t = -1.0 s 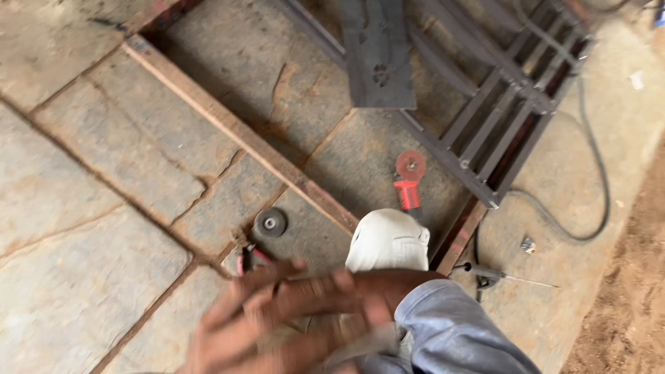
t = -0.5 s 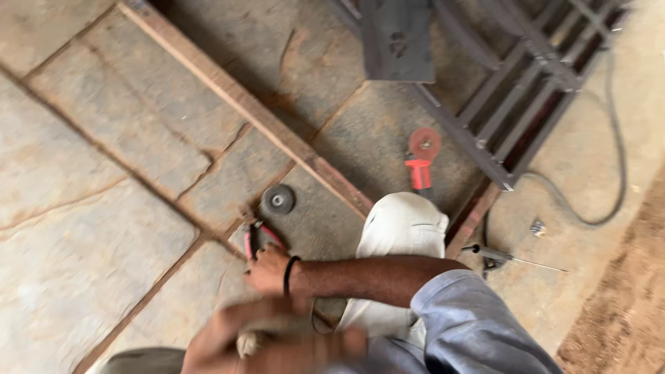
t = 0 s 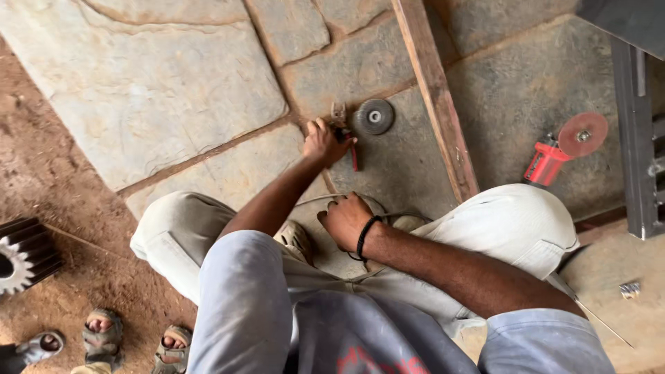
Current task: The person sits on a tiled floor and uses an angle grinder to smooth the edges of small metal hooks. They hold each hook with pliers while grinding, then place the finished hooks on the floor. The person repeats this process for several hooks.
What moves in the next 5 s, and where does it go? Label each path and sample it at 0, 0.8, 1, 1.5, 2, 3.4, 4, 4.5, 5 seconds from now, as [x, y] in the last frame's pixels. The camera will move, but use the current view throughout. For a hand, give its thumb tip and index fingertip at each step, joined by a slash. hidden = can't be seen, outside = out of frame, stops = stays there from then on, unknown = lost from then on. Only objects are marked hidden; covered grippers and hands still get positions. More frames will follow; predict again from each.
red-handled pliers: [343, 135] [324, 125] [315, 115] [311, 169] [346, 292] outside hidden hidden hidden
welding electrode holder with cable: [564, 288] [564, 288] [564, 288] [564, 288] [564, 288] outside outside hidden hidden
left hand: [357, 141]/[319, 113] [333, 114]/[335, 122] [324, 119]/[327, 120] [322, 175]/[318, 162] [351, 294]/[349, 303] outside unknown
right hand: [342, 231]/[333, 217] [325, 215]/[327, 211] [326, 219]/[330, 208] [344, 303]/[346, 286] [431, 260]/[438, 254] outside outside unknown

